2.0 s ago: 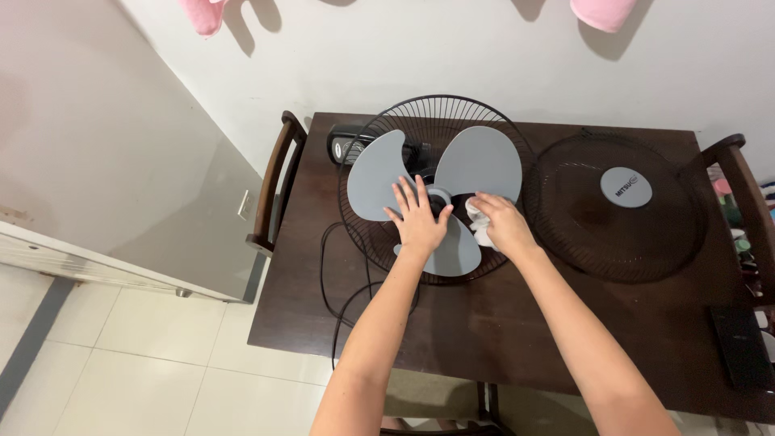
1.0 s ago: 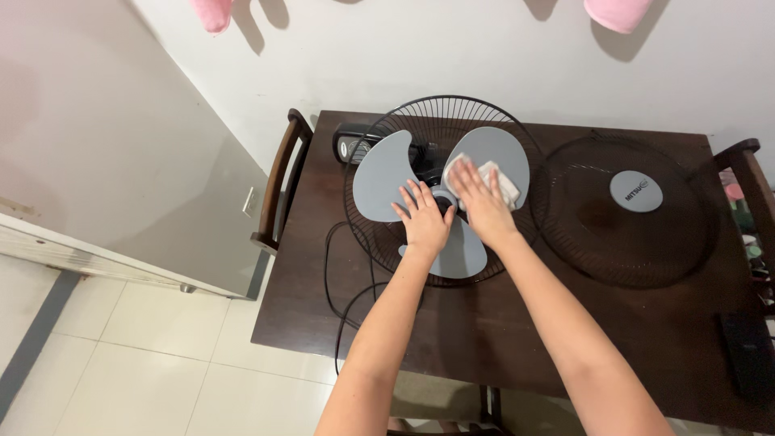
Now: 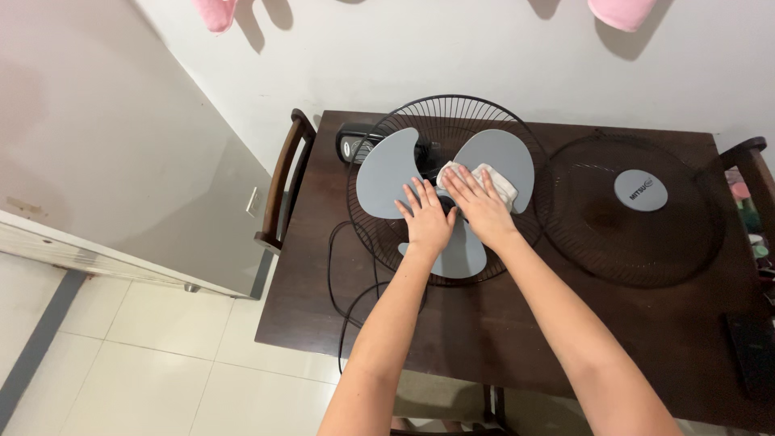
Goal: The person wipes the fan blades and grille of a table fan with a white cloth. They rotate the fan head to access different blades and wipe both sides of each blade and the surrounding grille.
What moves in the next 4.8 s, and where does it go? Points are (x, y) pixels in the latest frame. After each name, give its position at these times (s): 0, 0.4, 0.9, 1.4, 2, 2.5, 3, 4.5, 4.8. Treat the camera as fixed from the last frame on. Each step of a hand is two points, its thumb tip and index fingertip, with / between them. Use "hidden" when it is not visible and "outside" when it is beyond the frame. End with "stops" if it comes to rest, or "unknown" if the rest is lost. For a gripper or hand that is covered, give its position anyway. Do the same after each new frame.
white cloth: (482, 183) (492, 170) (503, 169) (508, 196) (490, 187) (496, 158) (483, 182) (509, 194) (499, 183)
right hand: (467, 206)/(444, 176) (481, 190)/(459, 152) (502, 174)/(508, 136) (507, 206)/(510, 167) (505, 204)/(486, 163) (496, 166)/(487, 126) (465, 205)/(445, 172) (509, 200)/(525, 165) (498, 193)/(497, 152)

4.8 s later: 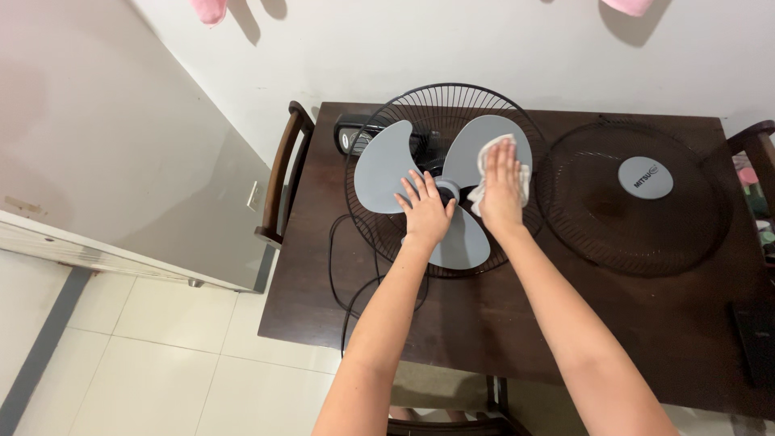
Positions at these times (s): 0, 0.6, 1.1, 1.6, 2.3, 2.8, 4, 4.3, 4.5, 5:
white cloth: (498, 173) (483, 179) (512, 145) (494, 177) (503, 152) (496, 156) (514, 182) (521, 191) (519, 206) (486, 224)
left hand: (453, 202)/(423, 173) (454, 201)/(423, 172) (454, 202)/(425, 172) (453, 203)/(426, 172) (454, 204)/(426, 171) (453, 204)/(427, 172) (454, 204)/(427, 173) (454, 204)/(427, 173) (456, 202)/(426, 173) (400, 177)/(386, 147)
right hand: (497, 183)/(495, 141) (478, 196)/(455, 164) (477, 159)/(485, 117) (476, 199)/(449, 168) (491, 174)/(464, 135) (484, 184)/(458, 145) (504, 206)/(483, 170) (513, 212)/(504, 170) (513, 214)/(510, 182) (490, 240)/(474, 208)

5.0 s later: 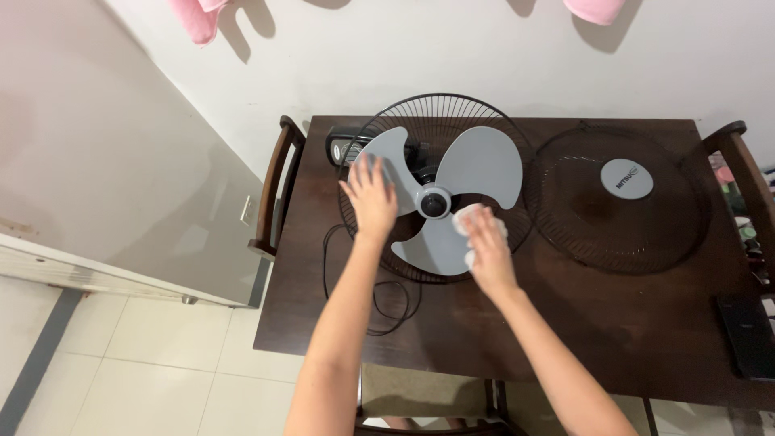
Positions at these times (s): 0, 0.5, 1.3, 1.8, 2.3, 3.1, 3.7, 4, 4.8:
black table fan with grey blades: (431, 194) (443, 192) (444, 181) (444, 176) (442, 184) (443, 180) (441, 174) stops
white cloth: (477, 230) (493, 232) (490, 197) (489, 199) (484, 190) (476, 188) (479, 168) (486, 166) (431, 190)
left hand: (391, 187)/(377, 158) (353, 172)/(349, 158) (372, 208)/(366, 193) (370, 224)/(356, 205) (368, 217)/(354, 203) (370, 199)/(367, 153) (383, 202)/(374, 161) (397, 208)/(387, 167) (403, 164)/(391, 120)
right hand: (481, 246)/(464, 215) (490, 255)/(463, 221) (484, 200)/(479, 161) (483, 200)/(479, 161) (487, 192)/(491, 157) (465, 199)/(466, 164) (474, 181)/(470, 143) (479, 178)/(475, 137) (414, 208)/(413, 173)

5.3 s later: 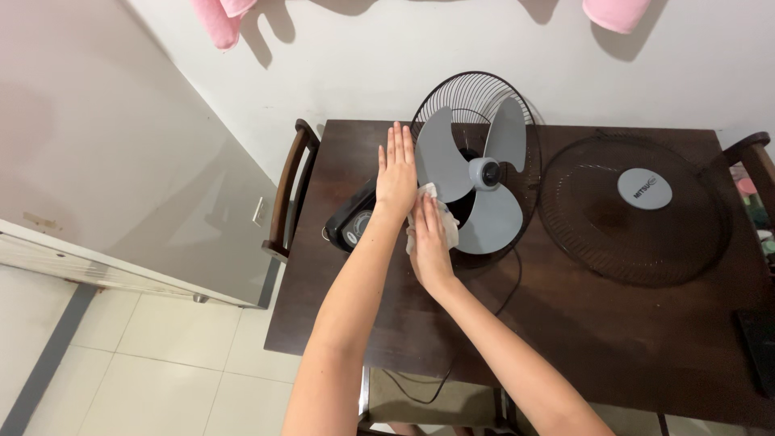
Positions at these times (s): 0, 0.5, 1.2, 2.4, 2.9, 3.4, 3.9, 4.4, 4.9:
black table fan with grey blades: (455, 180) (456, 181) (467, 181) (470, 191) (472, 193) (470, 193) (466, 200) (459, 209) (466, 207)
white cloth: (436, 218) (439, 215) (469, 216) (534, 197) (521, 191) (527, 201) (538, 195) (545, 187) (547, 184)
left hand: (407, 169)/(403, 127) (409, 173)/(405, 130) (437, 189)/(444, 153) (471, 197)/(490, 176) (473, 176)/(480, 155) (467, 175)/(473, 173) (482, 189)/(484, 186) (499, 199)/(499, 193) (453, 190)/(445, 180)
right hand: (412, 231)/(418, 196) (420, 236)/(416, 199) (462, 247)/(449, 210) (542, 210)/(542, 171) (483, 201)/(493, 167) (511, 206)/(504, 189) (534, 208)/(521, 191) (547, 191)/(532, 180) (549, 183)/(538, 170)

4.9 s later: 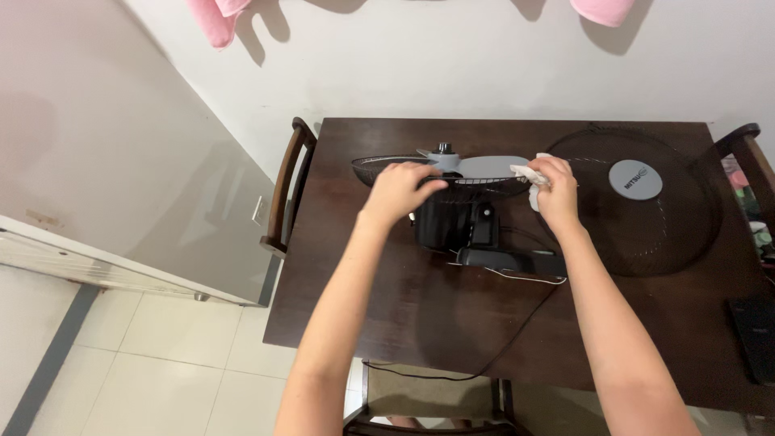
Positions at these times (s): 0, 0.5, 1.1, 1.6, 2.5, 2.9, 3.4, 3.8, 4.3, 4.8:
white cloth: (536, 178) (533, 175) (533, 171) (494, 191) (451, 230) (459, 222) (479, 216) (509, 198) (486, 189) (470, 205)
left hand: (444, 184)/(436, 174) (439, 183)/(437, 185) (456, 186)/(457, 192) (439, 184)/(442, 187) (433, 187)/(435, 197) (429, 191)/(432, 202) (427, 191)/(429, 201) (438, 189)/(439, 187) (447, 187)/(447, 190) (440, 189)/(441, 194)
right hand: (538, 177)/(528, 163) (534, 168)/(529, 153) (537, 167)/(545, 137) (493, 197)/(511, 171) (457, 218)/(462, 197) (476, 206)/(471, 197) (500, 204)/(497, 190) (522, 195)/(528, 177) (466, 191)/(496, 170) (475, 199)/(498, 190)

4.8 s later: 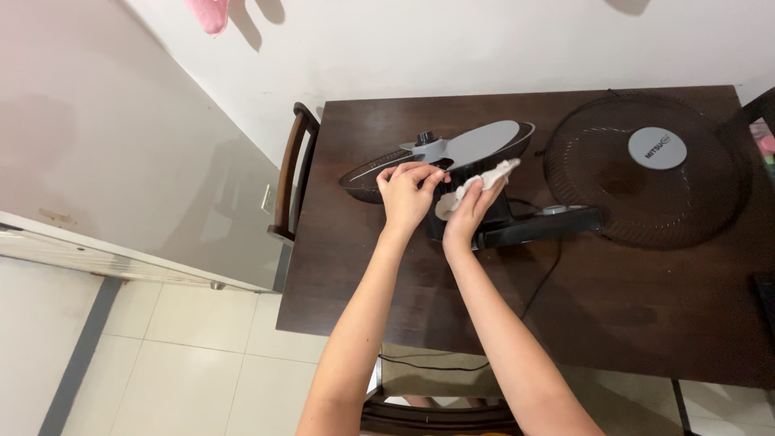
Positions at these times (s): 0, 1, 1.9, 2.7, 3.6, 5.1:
white cloth: (475, 188) (450, 198) (470, 181) (456, 193) (460, 200) (457, 187)
left hand: (442, 173)/(443, 178) (431, 177)/(431, 182) (414, 179)/(420, 186) (429, 169)/(434, 176) (451, 171)/(444, 139) (438, 189)/(452, 159)
right hand: (480, 182)/(504, 171) (476, 186)/(467, 175) (448, 181)/(472, 155) (478, 178)/(488, 166) (468, 186)/(490, 164) (482, 171)/(471, 156)

